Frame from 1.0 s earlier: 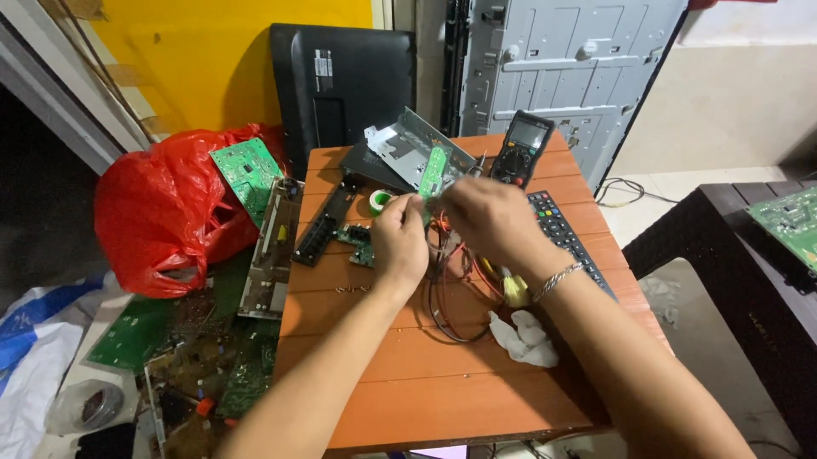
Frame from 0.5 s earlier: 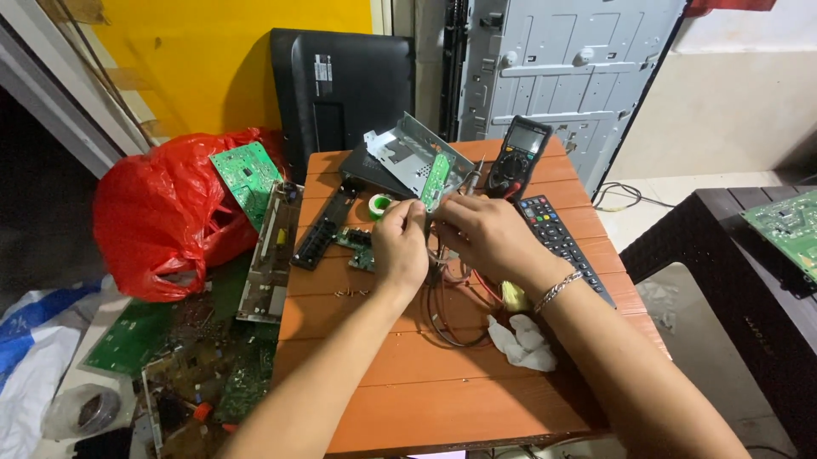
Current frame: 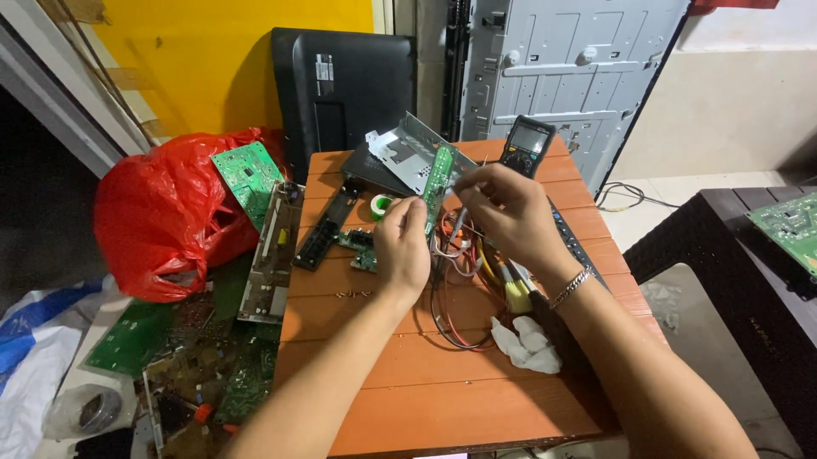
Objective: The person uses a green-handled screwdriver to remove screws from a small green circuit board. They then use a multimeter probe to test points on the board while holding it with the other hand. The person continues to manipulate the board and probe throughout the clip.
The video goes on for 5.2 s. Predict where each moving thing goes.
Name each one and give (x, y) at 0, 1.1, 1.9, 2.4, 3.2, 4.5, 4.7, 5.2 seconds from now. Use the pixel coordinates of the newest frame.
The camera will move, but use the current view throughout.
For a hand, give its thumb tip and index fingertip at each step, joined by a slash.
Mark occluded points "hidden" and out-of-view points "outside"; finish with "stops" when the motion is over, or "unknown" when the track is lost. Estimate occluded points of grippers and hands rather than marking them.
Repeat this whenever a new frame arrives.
right hand: (466, 195)/(455, 183) (442, 217)/(437, 208) (443, 213)/(436, 211) (442, 215)/(434, 208) (444, 211)/(439, 202) (436, 220)/(434, 209) (444, 217)/(434, 212) (444, 217)/(437, 213)

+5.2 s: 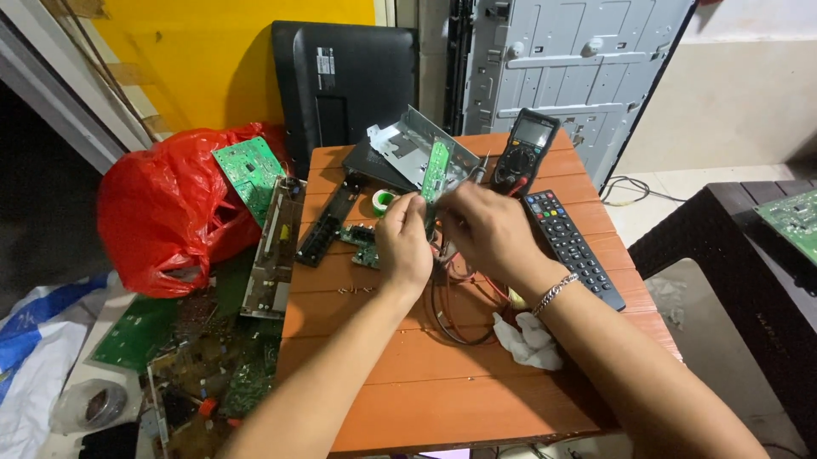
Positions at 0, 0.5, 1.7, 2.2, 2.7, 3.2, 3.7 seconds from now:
right hand: (446, 212)/(438, 208) (444, 210)/(441, 202) (448, 215)/(438, 207) (495, 164)/(495, 156) (487, 169)/(484, 164) (467, 190)/(462, 184) (450, 201)/(449, 194)

